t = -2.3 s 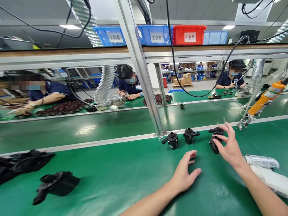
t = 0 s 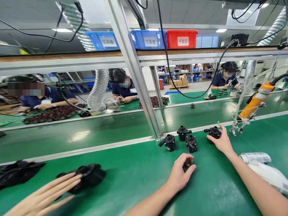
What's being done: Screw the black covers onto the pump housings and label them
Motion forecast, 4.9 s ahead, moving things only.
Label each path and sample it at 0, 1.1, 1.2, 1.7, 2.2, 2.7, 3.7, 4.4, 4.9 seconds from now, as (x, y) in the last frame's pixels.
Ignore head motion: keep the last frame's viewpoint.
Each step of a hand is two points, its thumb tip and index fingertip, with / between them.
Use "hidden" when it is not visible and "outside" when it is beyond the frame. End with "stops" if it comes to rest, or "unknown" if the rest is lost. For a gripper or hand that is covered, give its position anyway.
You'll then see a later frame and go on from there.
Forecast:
black pump housing: (182, 133) (182, 133) (182, 133) (182, 133) (182, 133) (188, 130) (186, 112) (197, 113) (197, 113)
black pump housing: (170, 142) (170, 142) (170, 142) (170, 142) (172, 145) (182, 138) (183, 117) (198, 119) (198, 119)
black pump housing: (191, 144) (191, 144) (191, 144) (191, 144) (191, 144) (189, 140) (189, 119) (196, 119) hidden
black pump housing: (215, 134) (191, 163) (191, 163) (195, 168) (205, 138) (195, 132) (194, 115) (201, 117) (210, 115)
black pump housing: (92, 175) (92, 175) (92, 175) (92, 175) (92, 175) (92, 175) (92, 175) (92, 175) (148, 167)
small grey label: (219, 124) (194, 166) (193, 166) hidden hidden hidden hidden hidden hidden
left hand: (194, 167)/(194, 160) (202, 182)/(189, 152) (202, 182)/(189, 152) (203, 190)/(192, 159) (187, 153)/(172, 136) (185, 148)/(167, 127) (188, 123)/(179, 112) (161, 152)/(164, 145) (153, 160)/(152, 157)
right hand: (209, 136)/(220, 125) (195, 161)/(199, 169) (195, 161)/(198, 170) (193, 172)/(194, 161) (203, 145)/(209, 132) (190, 149)/(199, 126) (192, 122)/(198, 111) (200, 119)/(202, 116) (258, 97)/(265, 95)

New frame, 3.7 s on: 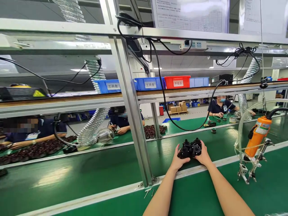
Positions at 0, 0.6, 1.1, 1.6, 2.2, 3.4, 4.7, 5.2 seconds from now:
black pump housing: (187, 146) (199, 149) (199, 149) hidden hidden hidden hidden hidden
black pump housing: (184, 153) (200, 159) (200, 159) hidden hidden hidden hidden hidden
black pump housing: (192, 152) (200, 153) hidden hidden hidden hidden hidden hidden
black pump housing: (197, 148) (204, 149) (215, 151) hidden hidden hidden hidden hidden
black pump housing: outside outside outside outside (203, 205) (200, 210) (202, 208) (201, 214)
orange electric screwdriver: (257, 137) (257, 137) (257, 137) (247, 133) (230, 127) (227, 130) (218, 133) (240, 129)
left hand: (190, 159)/(180, 144) (154, 213)/(159, 199) outside (210, 205)/(205, 188) (207, 200)/(203, 189) (203, 204)/(196, 197) (210, 208)/(204, 192) (205, 210)/(196, 197)
right hand: (196, 156)/(201, 141) (204, 152)/(206, 148) (262, 129)/(270, 126) unknown

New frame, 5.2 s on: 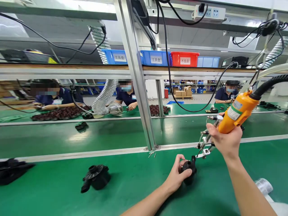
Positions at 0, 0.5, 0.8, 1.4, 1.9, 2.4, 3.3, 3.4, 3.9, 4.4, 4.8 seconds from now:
black pump housing: (189, 172) (190, 172) (190, 172) (191, 173) (189, 170) (189, 170) (195, 167) (194, 163) (196, 155) stops
black pump housing: (98, 177) (98, 177) (98, 177) (98, 177) (98, 177) (98, 177) (98, 177) (98, 177) (98, 177) (154, 174) (195, 175)
black pump housing: hidden hidden hidden (76, 199) (76, 199) (76, 199) (76, 199) (76, 199) (76, 199) (140, 185) (172, 167)
orange electric screwdriver: (236, 112) (229, 113) (228, 112) (213, 117) (236, 111) (230, 111) (223, 113) (230, 112) (234, 116) (239, 120) (236, 114)
left hand: (192, 171)/(187, 162) (195, 172)/(194, 155) (195, 174)/(195, 156) (196, 174)/(194, 159) (197, 174)/(187, 162) (198, 174)/(192, 162) (197, 173)/(192, 159) (196, 172)/(190, 153) (115, 172)/(115, 159) (151, 175)/(156, 161) (196, 175)/(193, 170)
right hand: (206, 124)/(219, 120) (202, 126)/(212, 120) (199, 127)/(210, 123) (192, 130)/(203, 125) (208, 123)/(220, 127) (205, 123)/(214, 125) (199, 127)/(209, 122) (207, 126)/(218, 121) unknown

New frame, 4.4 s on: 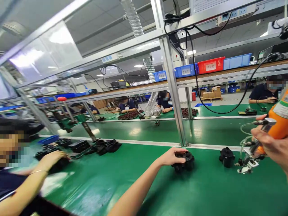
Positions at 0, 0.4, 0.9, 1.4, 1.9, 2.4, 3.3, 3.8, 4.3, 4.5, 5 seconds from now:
black pump housing: (188, 161) (224, 171) (223, 170) (223, 170) (224, 172) (224, 171) (224, 172) (225, 174) (225, 174) (224, 171) (225, 168)
black pump housing: (179, 165) (201, 159) stops
orange electric screwdriver: (278, 120) (271, 113) (267, 112) (242, 114) (284, 111) (280, 113) (254, 118) outside (263, 114) (250, 116) (259, 113)
left hand: (185, 162)/(188, 153) (226, 172)/(223, 167) (228, 172)/(225, 164) (228, 171)/(226, 166) (230, 178)/(224, 165) (232, 177)/(228, 167) (232, 176)/(226, 167) (228, 173)/(221, 160) (230, 176)/(225, 157) (228, 172)/(224, 157) unknown
right hand: (252, 131)/(263, 126) (237, 128)/(248, 120) (234, 125)/(244, 121) (220, 129)/(232, 129) (243, 127)/(255, 119) (239, 129)/(252, 121) (228, 131)/(240, 131) (247, 128)/(259, 121) (232, 130)/(244, 129) (224, 131)/(237, 128) unknown

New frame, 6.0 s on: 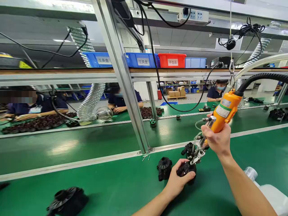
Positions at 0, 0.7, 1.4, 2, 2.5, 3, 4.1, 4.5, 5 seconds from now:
black pump housing: (187, 172) (185, 171) (195, 161) stops
black pump housing: (164, 168) (164, 168) (164, 168) (184, 178) (188, 177) (187, 178) (190, 180) stops
orange electric screwdriver: (225, 112) (215, 113) (232, 110) (235, 111) (227, 112) (209, 118) (226, 114) (229, 114) (211, 119)
left hand: (195, 173)/(190, 165) (195, 174)/(190, 165) (195, 175)/(187, 158) (186, 181)/(185, 166) (194, 181)/(188, 169) (194, 181)/(190, 169) (196, 185)/(191, 173) (196, 186)/(191, 173) unknown
right hand: (201, 126)/(208, 119) (193, 129)/(202, 127) (205, 123)/(216, 117) (207, 128)/(215, 120) (202, 130)/(209, 121) (188, 137)/(199, 137) (201, 131)/(209, 122) (203, 132)/(211, 123) (189, 138)/(198, 133)

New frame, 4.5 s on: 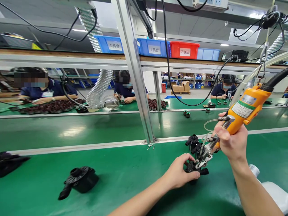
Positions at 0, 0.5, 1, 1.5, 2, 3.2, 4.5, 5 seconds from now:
black pump housing: (194, 171) (193, 173) (193, 174) (193, 175) (194, 175) (191, 172) (188, 167) (174, 151)
orange electric screwdriver: (243, 110) (223, 114) (230, 115) (251, 112) (236, 114) (250, 112) (245, 114) hidden
right hand: (213, 126)/(221, 118) (198, 131)/(207, 127) (204, 129)/(214, 124) (218, 130)/(226, 119) (206, 135)/(215, 129) (218, 128)/(225, 121) (216, 126)/(224, 121) unknown

